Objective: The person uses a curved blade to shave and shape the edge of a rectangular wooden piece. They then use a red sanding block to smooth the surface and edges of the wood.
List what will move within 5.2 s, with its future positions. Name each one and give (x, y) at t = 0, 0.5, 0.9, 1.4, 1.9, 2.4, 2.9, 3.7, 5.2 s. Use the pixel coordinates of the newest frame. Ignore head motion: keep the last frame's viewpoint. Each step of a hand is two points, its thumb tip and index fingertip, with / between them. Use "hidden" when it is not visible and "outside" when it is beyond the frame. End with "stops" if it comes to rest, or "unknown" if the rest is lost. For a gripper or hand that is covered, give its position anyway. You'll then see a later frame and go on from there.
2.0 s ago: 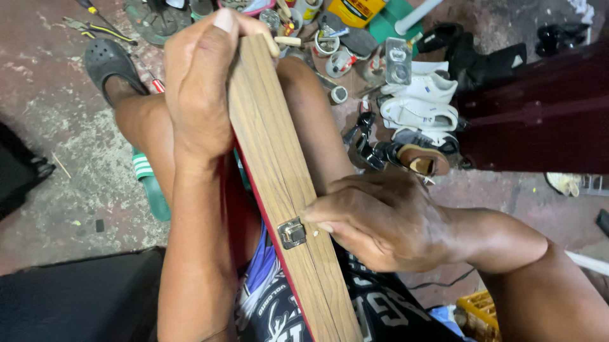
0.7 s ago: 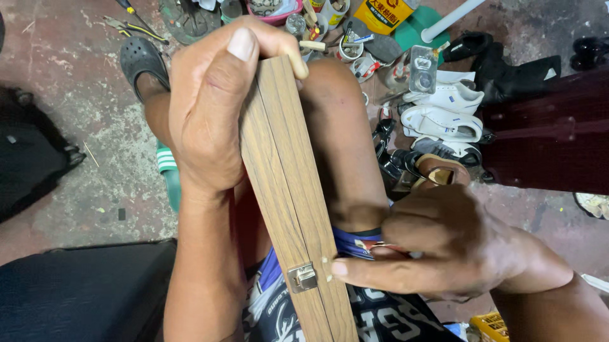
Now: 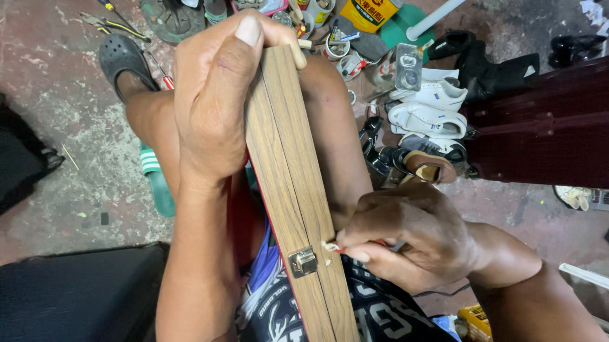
wooden case with metal latch: (298, 202) (301, 196) (300, 190) (302, 190) (302, 186) (299, 187) (301, 189) (277, 193) (299, 181)
small red hand tool: (343, 250) hidden hidden hidden hidden hidden hidden (363, 197) (324, 200)
left hand: (238, 27)/(289, 63) (249, 19)/(295, 65) (246, 18)/(293, 51) (249, 18)/(295, 50) (250, 17)/(296, 50) (243, 19)/(293, 46) (245, 19)/(294, 53) (214, 17)/(272, 55) (240, 11)/(281, 42)
right hand: (349, 252)/(350, 233) (346, 237)/(330, 225) (349, 233)/(332, 219) (347, 227)/(332, 214) (349, 223)/(332, 207) (346, 219)/(340, 208) (350, 226)/(331, 214) (349, 209)/(324, 210) (335, 209)/(334, 197)

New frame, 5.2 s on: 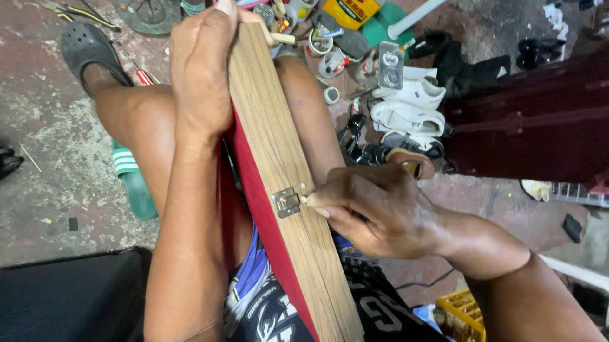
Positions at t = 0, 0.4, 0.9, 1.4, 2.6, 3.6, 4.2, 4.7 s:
small red hand tool: (312, 201) (332, 206) (313, 203) (314, 205) (306, 201) (329, 202) (313, 209) (310, 206)
right hand: (323, 209)/(322, 198) (331, 221)/(326, 206) (330, 212)/(323, 198) (328, 212)/(315, 198) (320, 208)/(314, 196) (341, 213)/(339, 191) (324, 223)/(316, 197) (324, 211)/(317, 195)

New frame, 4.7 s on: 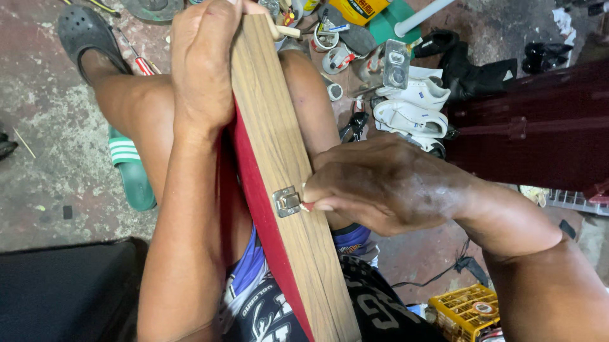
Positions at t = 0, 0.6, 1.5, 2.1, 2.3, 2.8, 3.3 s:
small red hand tool: (309, 206) (321, 198) (321, 194) (322, 193) (325, 184) stops
right hand: (323, 211)/(316, 195) (326, 201)/(321, 191) (322, 196)/(319, 185) (320, 195)/(318, 185) (317, 193)/(317, 185) stops

